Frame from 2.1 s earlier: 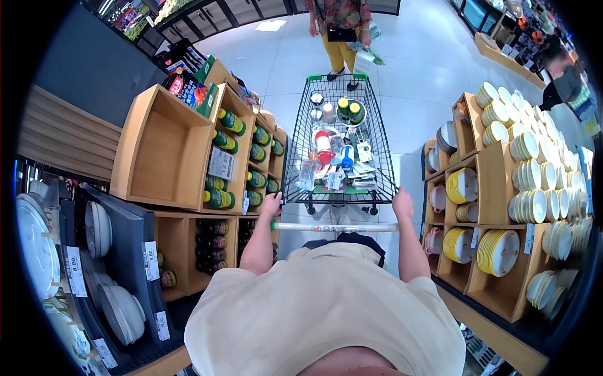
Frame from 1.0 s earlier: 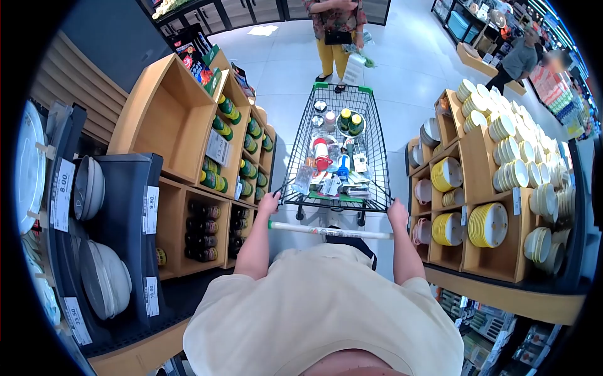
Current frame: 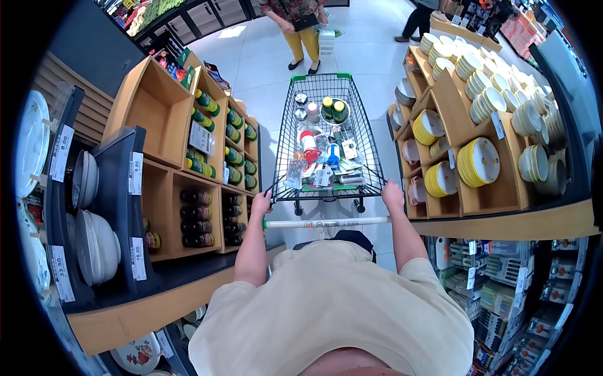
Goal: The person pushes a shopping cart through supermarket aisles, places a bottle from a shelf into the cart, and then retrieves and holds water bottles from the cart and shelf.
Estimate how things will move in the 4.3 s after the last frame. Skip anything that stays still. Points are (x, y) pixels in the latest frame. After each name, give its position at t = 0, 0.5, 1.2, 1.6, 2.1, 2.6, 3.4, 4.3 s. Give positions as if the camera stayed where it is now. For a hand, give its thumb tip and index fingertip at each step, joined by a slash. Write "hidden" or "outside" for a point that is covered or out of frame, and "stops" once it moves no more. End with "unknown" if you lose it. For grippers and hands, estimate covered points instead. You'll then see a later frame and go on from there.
green-trimmed wire shopping cart: (325, 149) (334, 163) (344, 183) (349, 194) (354, 213) (366, 237) (379, 267) (382, 287)
left hand: (270, 190)/(271, 198) (278, 206)/(278, 213) (288, 230)/(288, 236) (293, 242)/(292, 247) (302, 260)/(301, 263) (314, 283)/(313, 286) (322, 301)/(320, 301) (320, 321)/(319, 322)
right hand: (388, 186)/(389, 185) (396, 198)/(396, 199) (406, 218)/(406, 217) (409, 227)/(409, 226) (417, 241)/(417, 240) (424, 259)/(424, 258) (426, 289)/(426, 285) (422, 311)/(422, 310)

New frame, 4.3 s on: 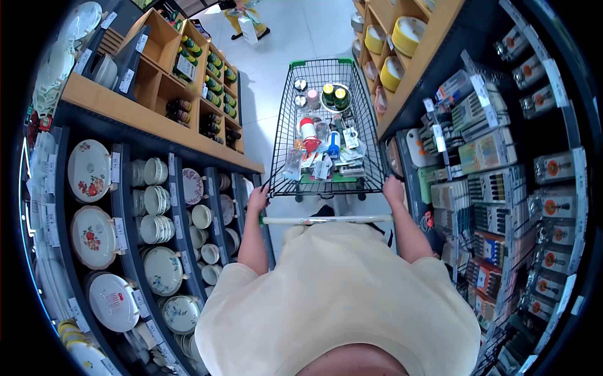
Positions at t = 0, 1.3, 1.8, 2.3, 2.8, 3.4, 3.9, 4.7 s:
green-trimmed wire shopping cart: (325, 137) (323, 179) (317, 191) (308, 207) (304, 229) (308, 242) (319, 253) (339, 280)
left hand: (267, 185)/(269, 192) (274, 236)/(275, 242) (275, 244)/(275, 253) (273, 258)/(276, 264) (265, 270)/(268, 275) (263, 281)/(266, 283) (272, 297)/(273, 295) (292, 315)/(288, 315)
right hand: (387, 179)/(389, 181) (391, 211)/(393, 212) (389, 213)/(392, 213) (382, 234)/(387, 223) (374, 257)/(380, 246) (370, 272)/(379, 260) (375, 282)/(385, 268) (391, 307)/(399, 296)

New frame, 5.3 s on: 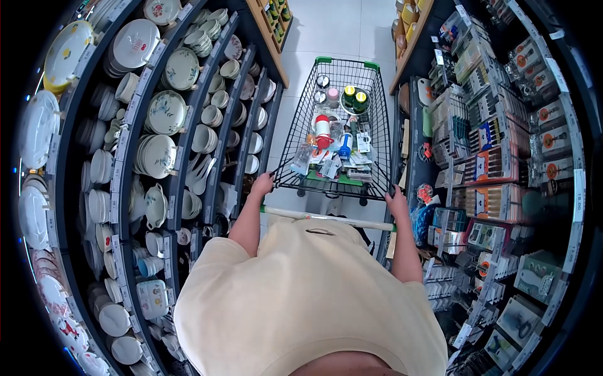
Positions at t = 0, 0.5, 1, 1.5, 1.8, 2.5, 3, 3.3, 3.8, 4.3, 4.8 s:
green-trimmed wire shopping cart: (338, 137) (332, 157) (321, 186) (307, 211) (303, 223) (294, 261) (288, 273) (284, 281) (278, 293) (274, 308) (274, 319)
left hand: (272, 176)/(271, 174) (266, 188)/(267, 184) (254, 213)/(255, 208) (244, 235)/(246, 230) (241, 247)/(243, 241) (240, 282)/(240, 277) (236, 287)/(239, 284) (235, 292)/(237, 289) (231, 297)/(232, 292) (228, 307)/(228, 303) (229, 318)/(230, 314)
right hand: (386, 193)/(395, 184) (380, 213)/(389, 205) (363, 246)/(375, 237) (351, 268)/(362, 259) (347, 276)/(359, 268) (336, 310)/(344, 301) (328, 318)/(335, 311) (325, 323)/(332, 317) (313, 336)/(320, 331) (308, 345)/(314, 341) (307, 354)/(313, 349)

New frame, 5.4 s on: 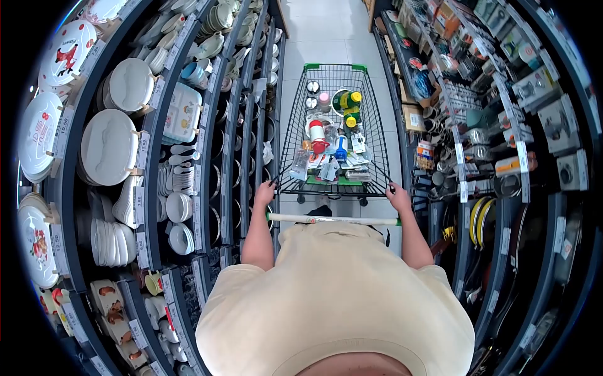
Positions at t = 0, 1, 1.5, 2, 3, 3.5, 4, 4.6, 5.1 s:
green-trimmed wire shopping cart: (334, 140) (334, 201) (333, 229) (333, 244) (346, 270) (355, 285) (361, 300) (360, 312) (356, 327)
left hand: (274, 183)/(274, 183) (276, 245)/(277, 245) (277, 266)/(276, 263) (277, 276)/(276, 272) (286, 298)/(285, 296) (294, 313)/(293, 309) (303, 327)/(302, 324) (304, 333)/(303, 331) (303, 343)/(301, 340)
right hand: (387, 190)/(390, 184) (388, 246)/(391, 238) (386, 273)/(389, 265) (383, 289)/(388, 280) (390, 307)/(395, 298) (397, 318)/(400, 310) (400, 328)/(405, 320) (390, 340)/(392, 336) (366, 359)/(371, 352)

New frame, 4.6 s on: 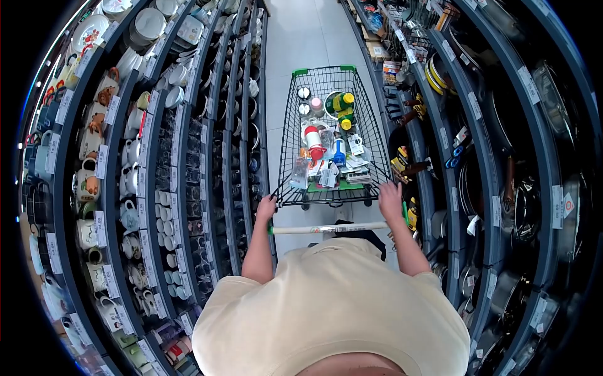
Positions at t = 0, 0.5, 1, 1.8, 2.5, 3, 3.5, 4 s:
green-trimmed wire shopping cart: (330, 147) (329, 167) (325, 181) (317, 198) (310, 217) (311, 241) (318, 277) (324, 292)
left hand: (275, 197)/(276, 199) (274, 212)/(274, 215) (272, 223)/(270, 223) (267, 238)/(267, 239) (264, 259)/(264, 257) (268, 283)/(268, 282) (278, 314)/(278, 312) (283, 327)/(282, 324)
right hand: (381, 194)/(380, 186) (355, 227)/(361, 219) (353, 242)/(359, 234) (346, 255)/(354, 247) (342, 270)/(349, 261) (343, 291)/(350, 282) (350, 320)/(355, 311) (353, 335)/(359, 327)

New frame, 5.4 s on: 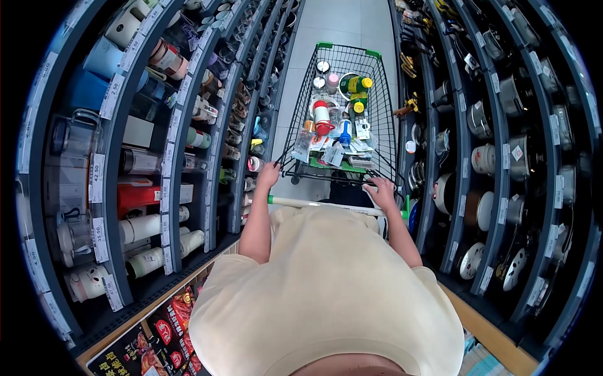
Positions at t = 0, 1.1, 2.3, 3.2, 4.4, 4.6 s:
green-trimmed wire shopping cart: (341, 124) (333, 122) (324, 103) (315, 96) (314, 106) (311, 107)
white bottle with blue lid and strap: (346, 130) (346, 130) (346, 130) (332, 111) (335, 111) (312, 116)
left hand: (279, 164)/(278, 165) (273, 172)/(272, 171) (271, 154)/(269, 155) (262, 148)/(261, 148) (265, 144)/(259, 133) (272, 150)/(255, 128)
right hand: (365, 187)/(369, 180) (363, 174)/(367, 174) (323, 142)/(329, 144) (327, 117)/(333, 125) (351, 116)/(349, 118) (335, 120)/(336, 116)

